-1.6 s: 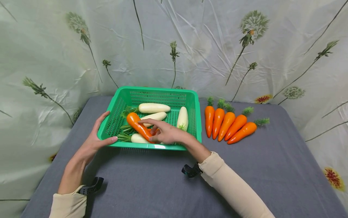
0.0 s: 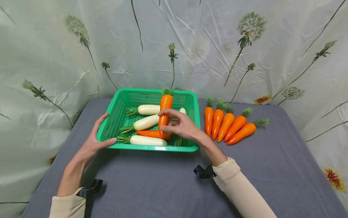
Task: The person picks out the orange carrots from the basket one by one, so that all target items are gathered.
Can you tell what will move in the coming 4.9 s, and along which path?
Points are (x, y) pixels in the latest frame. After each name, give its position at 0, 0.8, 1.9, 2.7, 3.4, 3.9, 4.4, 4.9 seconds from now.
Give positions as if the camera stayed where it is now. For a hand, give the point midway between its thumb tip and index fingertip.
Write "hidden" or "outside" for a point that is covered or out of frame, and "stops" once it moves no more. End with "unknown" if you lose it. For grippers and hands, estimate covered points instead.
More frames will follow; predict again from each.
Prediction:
orange carrot: (165, 113) (175, 108) (195, 107) (211, 108) (225, 114) (237, 119) (247, 126) (252, 132)
right hand: (158, 123) (170, 117) (190, 112) (207, 112) (221, 116) (233, 119) (242, 128) (246, 131)

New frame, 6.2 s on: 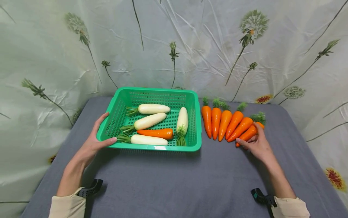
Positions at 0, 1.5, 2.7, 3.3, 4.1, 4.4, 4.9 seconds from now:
right hand: (246, 131) (240, 126) (201, 117) (181, 117) (166, 124) (164, 127) (163, 133)

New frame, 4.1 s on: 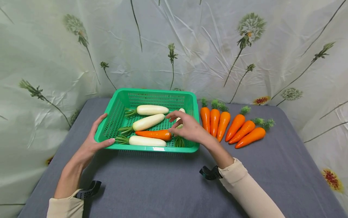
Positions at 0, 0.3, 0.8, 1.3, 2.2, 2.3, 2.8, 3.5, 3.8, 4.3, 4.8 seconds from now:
orange carrot: (155, 134) (155, 134) (154, 134) (152, 133) (152, 130) (152, 130) (150, 131) (152, 130) (155, 127) (161, 120) (168, 114)
right hand: (165, 125) (163, 129) (162, 134) (161, 135) (158, 128) (158, 128) (158, 129) (159, 128) (162, 124) (164, 113) (173, 105)

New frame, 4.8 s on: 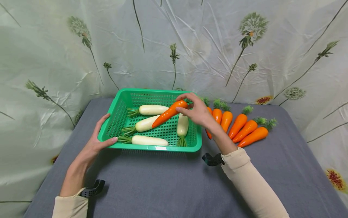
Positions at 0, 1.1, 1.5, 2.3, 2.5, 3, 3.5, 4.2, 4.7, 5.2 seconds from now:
orange carrot: (170, 113) (206, 111) (220, 112) (243, 122) (247, 125) (254, 133) (258, 139) stops
right hand: (175, 105) (212, 103) (227, 106) (252, 117) (255, 121) (263, 129) (266, 135) (263, 135) (266, 133) (265, 135)

